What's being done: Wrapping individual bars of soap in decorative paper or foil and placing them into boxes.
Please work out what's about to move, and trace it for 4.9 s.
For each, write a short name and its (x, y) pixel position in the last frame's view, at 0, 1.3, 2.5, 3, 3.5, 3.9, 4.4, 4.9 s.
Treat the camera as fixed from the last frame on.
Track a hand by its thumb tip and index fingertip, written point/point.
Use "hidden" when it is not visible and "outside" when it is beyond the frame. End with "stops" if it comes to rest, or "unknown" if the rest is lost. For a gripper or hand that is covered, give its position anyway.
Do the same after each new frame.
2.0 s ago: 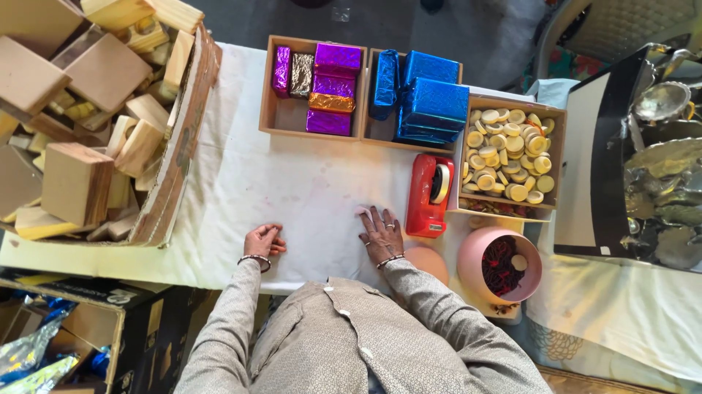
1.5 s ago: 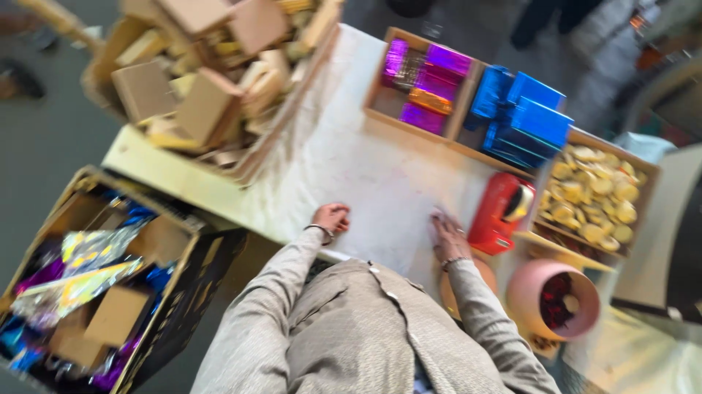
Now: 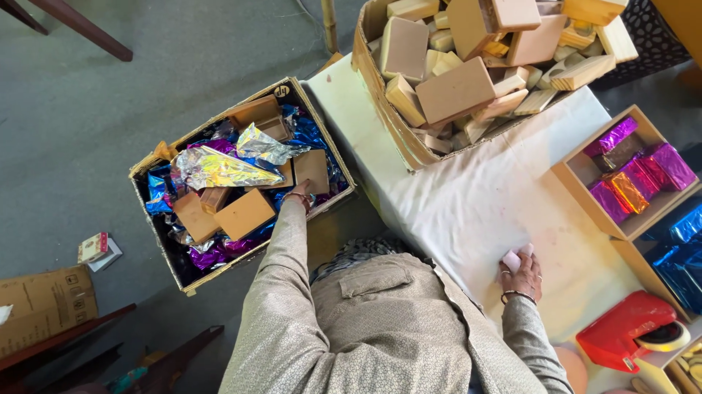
tan wooden box with hinged lid: (455, 92) (455, 92) (492, 234) (495, 240) (490, 239) (488, 244) (492, 248) (502, 248)
small pale pink cloth: (516, 258) (516, 258) (527, 277) (485, 228) (468, 237) (518, 246) (522, 247) (498, 241)
left hand: (309, 175)/(310, 189) (402, 117)/(388, 86) (469, 250)/(491, 209) (461, 254)/(468, 211) (457, 256)/(467, 215) (468, 262)/(479, 221) (464, 264)/(487, 222) (463, 259)/(483, 219)
right hand: (500, 266)/(521, 252) (493, 268)/(513, 257) (524, 272)/(543, 262) (466, 243)/(485, 217) (459, 255)/(464, 228) (503, 253)/(523, 237) (501, 254)/(520, 236) (474, 248)/(490, 227)

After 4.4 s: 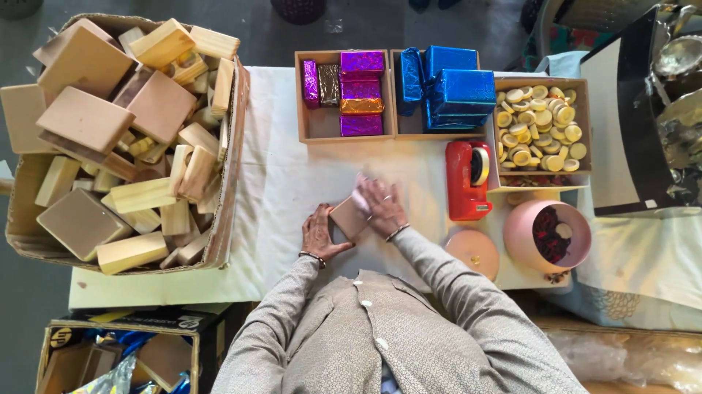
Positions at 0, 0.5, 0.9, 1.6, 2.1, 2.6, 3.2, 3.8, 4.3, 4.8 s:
tan wooden box with hinged lid: (352, 216) (359, 206) (357, 208) (355, 206) (344, 213) (353, 208) (353, 208) (347, 211) (355, 196) (350, 200)
small pale pink cloth: (363, 195) (347, 210) (344, 213) (336, 220) (356, 193) (334, 204) (336, 222) (363, 193) (394, 189) (363, 178)
left hand: (352, 247)/(329, 205) (350, 243)/(326, 206) (344, 241)/(325, 207) (342, 243)/(327, 206) (342, 243)/(320, 207) (341, 243)/(318, 208) (341, 240)/(321, 208) (344, 247)/(321, 202) (349, 213)/(345, 199) (346, 211)/(342, 196)
right hand: (362, 212)/(354, 189) (344, 230)/(333, 208) (349, 230)/(330, 212) (337, 241)/(322, 217) (349, 206)/(352, 181) (324, 229)/(318, 200) (335, 242)/(323, 219) (361, 206)/(362, 182) (394, 205)/(398, 183) (355, 196)/(351, 173)

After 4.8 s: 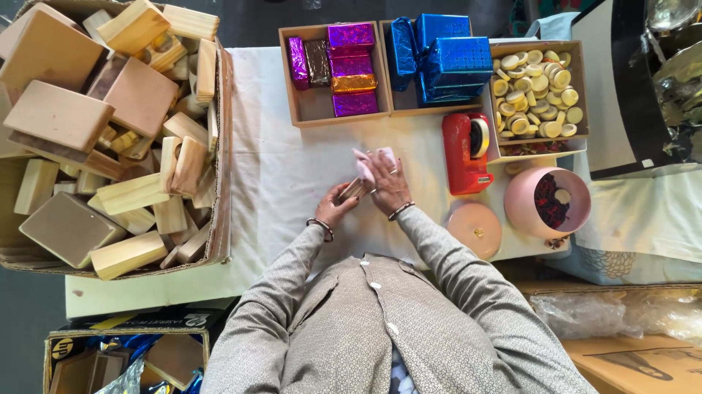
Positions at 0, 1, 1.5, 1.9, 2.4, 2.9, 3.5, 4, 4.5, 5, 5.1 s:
tan wooden box with hinged lid: (359, 187) (359, 186) (363, 196) (360, 201) (365, 196) (368, 193) (369, 195) (367, 195) (374, 197) stops
small pale pink cloth: (373, 164) (377, 165) (387, 165) (361, 172) (402, 191) (350, 187) (354, 189) (411, 179) (392, 174) (379, 174) (355, 189)
left hand: (355, 198)/(349, 184) (362, 201)/(347, 182) (353, 203)/(345, 195) (341, 193)/(345, 193) (350, 199)/(345, 194) (347, 202)/(345, 200) (345, 193)/(348, 196) (357, 205)/(344, 186) (374, 221)/(354, 181) (369, 225)/(351, 185) (367, 225)/(346, 185)
right hand: (366, 182)/(361, 160) (381, 164)/(380, 156) (395, 179)/(392, 165) (362, 190)/(361, 167) (409, 214)/(402, 189) (346, 199)/(341, 192) (353, 213)/(348, 191) (415, 191)/(411, 175) (392, 186)/(391, 167) (383, 189)/(381, 167) (366, 210)/(357, 191)

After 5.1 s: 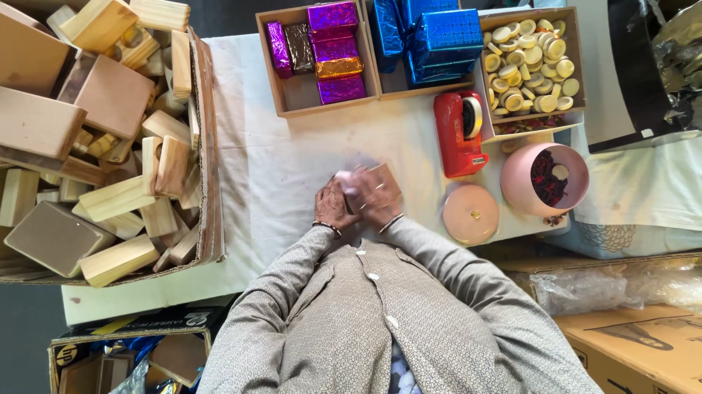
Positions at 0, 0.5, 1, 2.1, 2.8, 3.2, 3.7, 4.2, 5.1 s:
small pale pink cloth: (349, 181) (390, 167) (394, 182) (396, 166) (393, 168) (349, 190) (405, 176) (346, 189) (382, 168)
left hand: (363, 217)/(340, 177) (364, 207)/(333, 174) (366, 214)/(340, 182) (360, 213)/(352, 191) (367, 213)/(357, 191) (357, 208)/(350, 197) (368, 212)/(357, 190) (325, 184)/(348, 196) (327, 186)/(347, 195)
right hand: (361, 202)/(351, 183) (390, 177)/(396, 162) (393, 194)/(400, 180) (397, 176)/(397, 170) (393, 178)/(396, 175) (351, 197)/(350, 185) (401, 173)/(399, 172) (345, 199)/(340, 181) (380, 177)/(384, 157)

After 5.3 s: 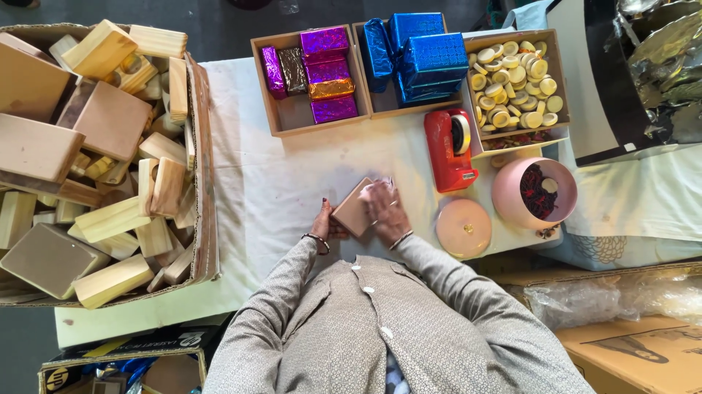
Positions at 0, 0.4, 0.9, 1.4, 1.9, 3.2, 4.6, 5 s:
tan wooden box with hinged lid: (358, 207) (359, 208) (361, 201) (364, 209) (362, 205) (353, 190) stops
small pale pink cloth: (378, 190) (383, 184) (406, 195) (410, 189) (410, 189) (395, 203) (329, 205) (328, 205)
left hand: (324, 199)/(344, 209) (331, 200)/(345, 208) (344, 205)/(346, 206) (332, 184)/(345, 201) (355, 204)/(339, 182) (333, 196)/(323, 179) (328, 214)/(319, 194) (327, 212)/(318, 192)
right hand: (371, 206)/(372, 184) (354, 207)/(353, 182) (398, 213)/(399, 194) (375, 227)/(373, 185) (372, 214)/(372, 191) (393, 181)/(396, 168) (337, 223)/(331, 208) (336, 219)/(332, 209)

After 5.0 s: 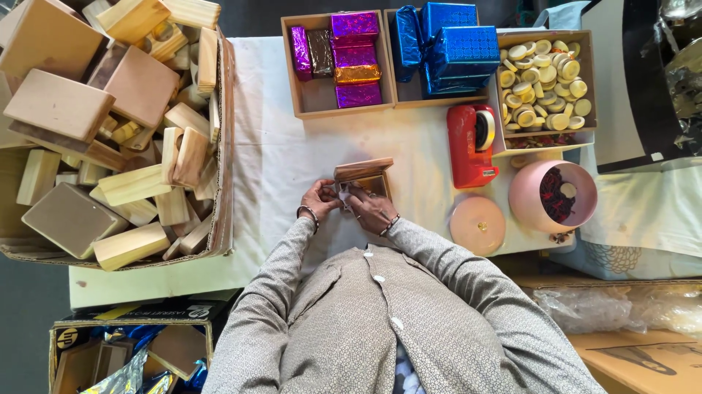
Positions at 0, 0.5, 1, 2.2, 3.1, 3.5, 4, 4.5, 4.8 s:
small pale pink cloth: (346, 195) (353, 192) (370, 188) (353, 193) (377, 175) (375, 192) (401, 162) (369, 177) (386, 176)
left hand: (342, 203)/(334, 182) (344, 203)/(334, 183) (345, 202)/(336, 183) (344, 203)/(335, 183) (326, 181)/(336, 183) (343, 194)/(331, 181) (343, 200)/(333, 182) stops
right hand: (351, 210)/(348, 199) (348, 222)/(350, 194) (362, 214)/(364, 181) (352, 211)/(353, 204) (396, 186)/(383, 176) (390, 199)/(383, 195) (415, 174)/(411, 164) (356, 197)/(355, 175) (384, 196)/(383, 171)

